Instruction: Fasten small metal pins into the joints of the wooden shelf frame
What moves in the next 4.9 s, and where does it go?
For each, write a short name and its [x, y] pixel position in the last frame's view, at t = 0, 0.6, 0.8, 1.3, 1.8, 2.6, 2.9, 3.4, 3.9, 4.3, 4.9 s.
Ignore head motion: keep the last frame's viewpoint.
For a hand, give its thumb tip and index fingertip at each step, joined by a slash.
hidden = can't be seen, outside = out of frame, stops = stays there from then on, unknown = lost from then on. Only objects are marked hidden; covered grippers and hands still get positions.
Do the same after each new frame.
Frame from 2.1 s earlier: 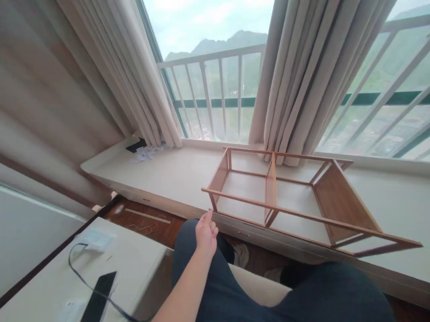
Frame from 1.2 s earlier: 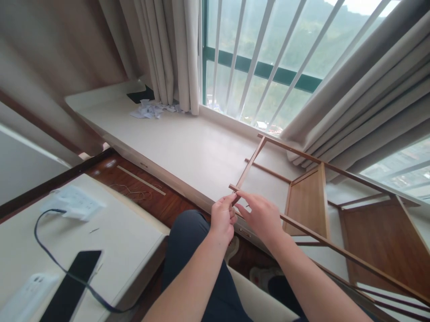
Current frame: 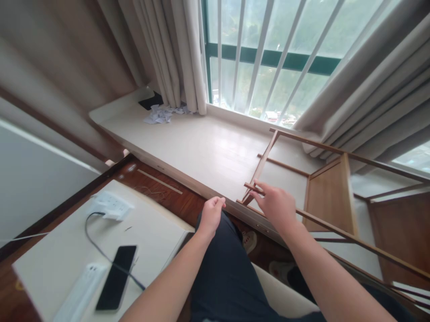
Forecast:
left hand: [225, 197]/[224, 207] [169, 226]/[168, 232] [162, 229]/[162, 229] [150, 235]/[152, 229] [154, 243]/[162, 230] [203, 209]/[212, 200] [250, 193]/[258, 178] [280, 197]/[286, 184] [304, 202]/[310, 190] [303, 202]/[311, 194] [314, 248]/[308, 247]
right hand: [256, 192]/[257, 182] [256, 193]/[259, 184] [256, 193]/[259, 183] [257, 193]/[257, 184] [256, 193]/[256, 184] [257, 193]/[257, 182] [258, 192]/[257, 181] [284, 197]/[280, 187] [312, 205]/[308, 193] [331, 222]/[327, 208] [328, 274]/[325, 270]

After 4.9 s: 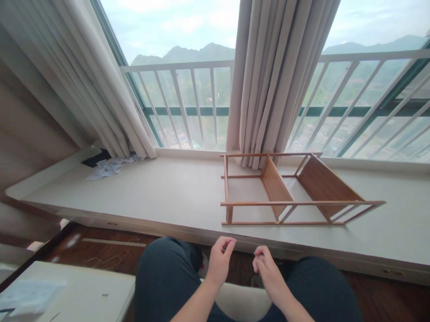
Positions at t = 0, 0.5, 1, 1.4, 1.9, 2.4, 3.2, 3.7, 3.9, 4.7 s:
small metal screw: hidden [240, 231] [235, 219] [232, 217] [231, 217] [231, 216] stops
small metal hex key: hidden [245, 231] [240, 225] [235, 220] stops
left hand: [234, 240]/[236, 242] [243, 230]/[242, 232] [235, 215]/[237, 217] [231, 212]/[234, 215] stops
right hand: [256, 258]/[256, 256] [242, 233]/[244, 234] [239, 226]/[241, 226] [236, 224]/[238, 221] [234, 223]/[236, 222] [233, 224]/[235, 223] [234, 222]/[235, 220] [233, 222]/[236, 223] [233, 222]/[236, 223] [231, 221]/[232, 225]

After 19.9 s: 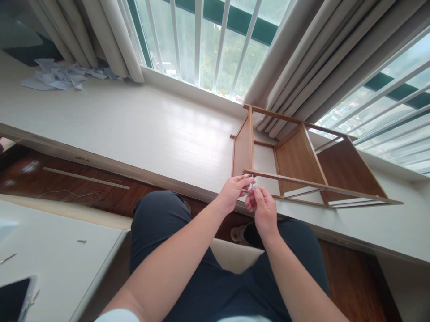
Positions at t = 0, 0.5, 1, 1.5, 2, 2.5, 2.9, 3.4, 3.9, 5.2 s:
right hand: [257, 188]/[249, 194] [257, 188]/[250, 195] [256, 188]/[250, 196] [257, 189]/[254, 197] [253, 189]/[254, 196] [250, 189]/[251, 196] [248, 189]/[251, 196] [247, 188]/[250, 195] [251, 186]/[251, 192] [254, 187]/[249, 194]

